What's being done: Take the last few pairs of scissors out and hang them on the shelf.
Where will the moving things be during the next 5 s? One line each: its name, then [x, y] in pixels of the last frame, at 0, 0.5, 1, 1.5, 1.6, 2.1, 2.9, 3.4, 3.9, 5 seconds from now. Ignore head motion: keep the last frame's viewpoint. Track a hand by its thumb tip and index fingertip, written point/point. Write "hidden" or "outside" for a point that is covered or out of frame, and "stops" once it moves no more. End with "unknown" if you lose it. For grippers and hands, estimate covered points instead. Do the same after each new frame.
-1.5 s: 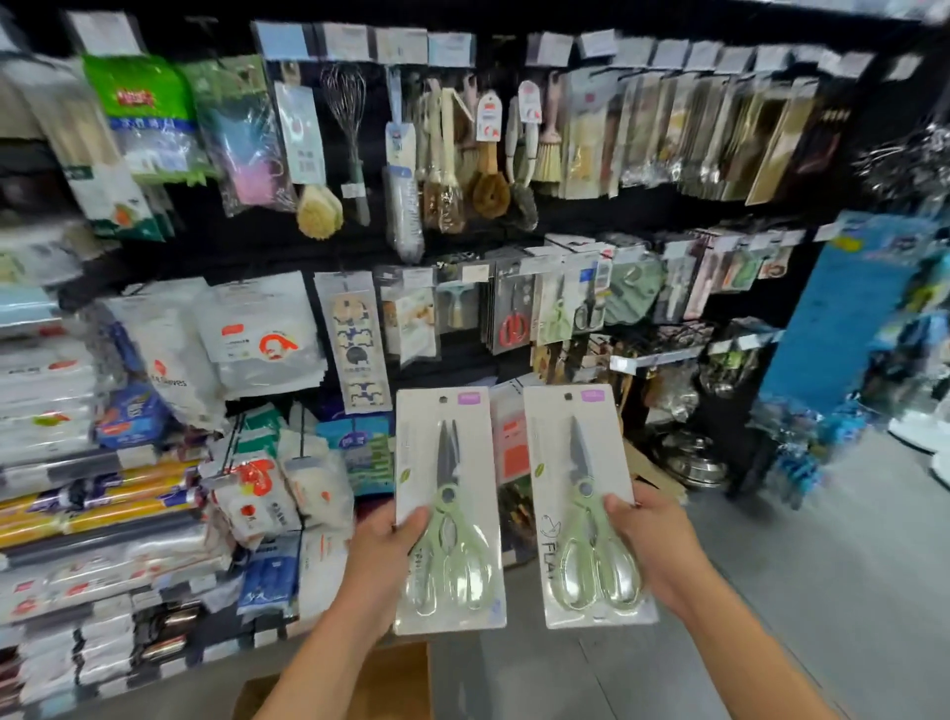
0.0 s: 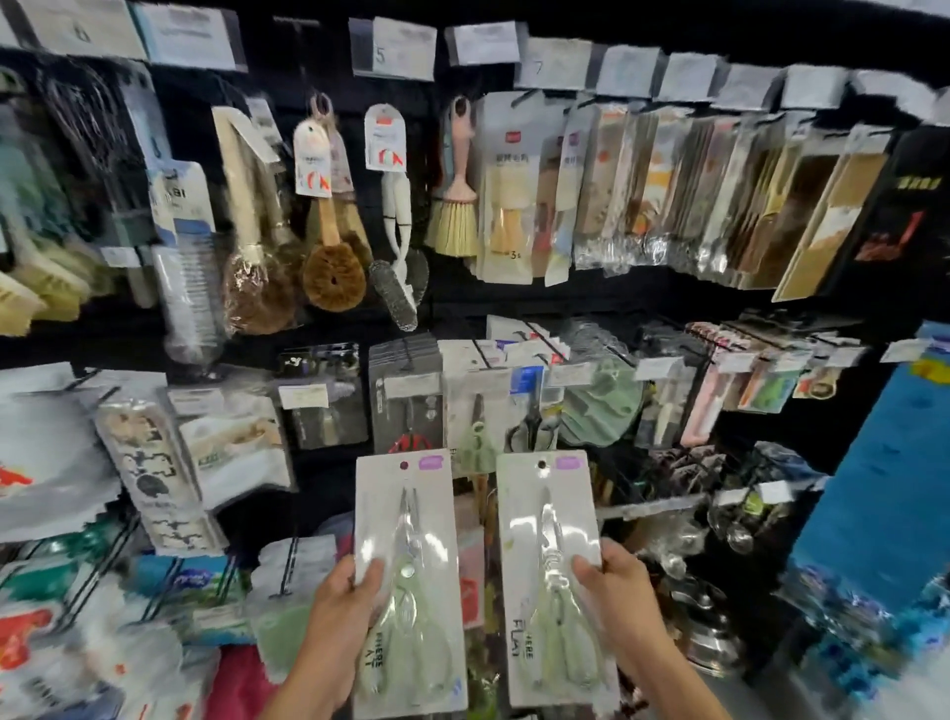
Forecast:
packaged green scissors: [555, 579] [542, 504] [515, 467] [499, 460] [497, 460] [503, 467] [495, 455] [487, 444] [478, 419] hidden
packaged green scissors: [408, 582] [450, 542] [437, 514] [426, 515] [421, 516] [406, 527] [409, 528] [408, 528] [433, 519] [481, 473]
left hand: [380, 557]/[386, 546] [429, 531]/[434, 518] [407, 498]/[420, 489] [398, 499]/[410, 496] [392, 501]/[406, 497] [376, 510]/[389, 503] [379, 514]/[391, 504] [377, 513]/[389, 503] [405, 505]/[414, 491] [460, 457]/[464, 446]
right hand: [572, 568]/[561, 559] [552, 478]/[544, 477] [526, 446]/[520, 442] [511, 443]/[511, 447] [509, 445]/[510, 448] [517, 450]/[512, 447] [510, 440]/[508, 446] [500, 426]/[498, 427] [514, 426]/[518, 431] [516, 351]/[510, 346]

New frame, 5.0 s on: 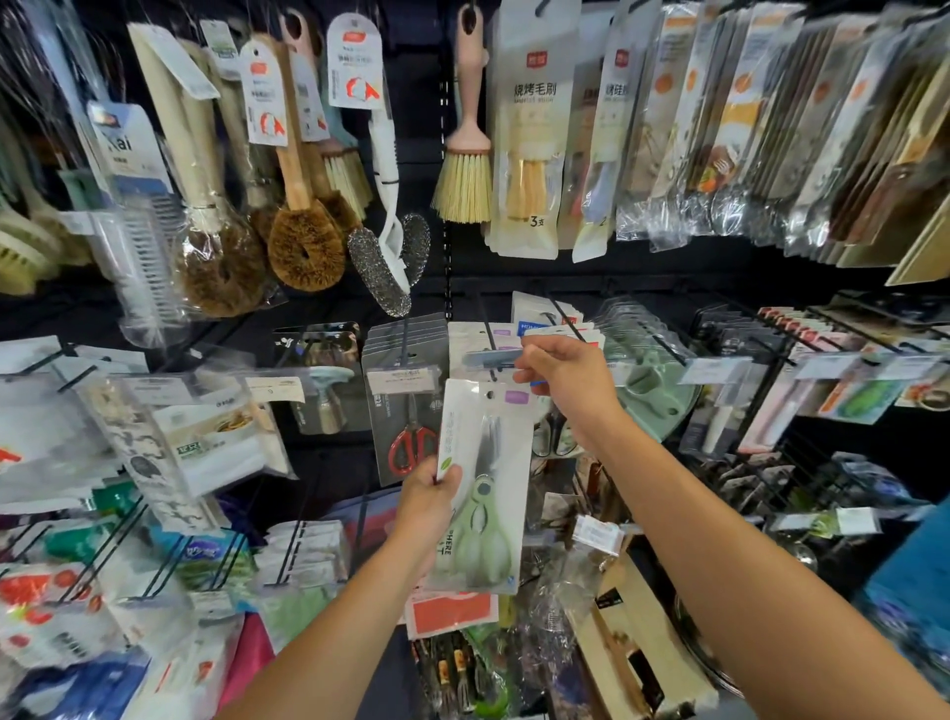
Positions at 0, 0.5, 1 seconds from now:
packaged green scissors: [481, 487] [491, 466] [488, 440]
clear price tag holder: [494, 358] [494, 365] [488, 384]
left hand: [457, 467]/[464, 453] [466, 447]/[472, 439] [464, 419]/[465, 421]
right hand: [527, 346]/[520, 338] [530, 358]/[523, 352] [552, 427]/[543, 419]

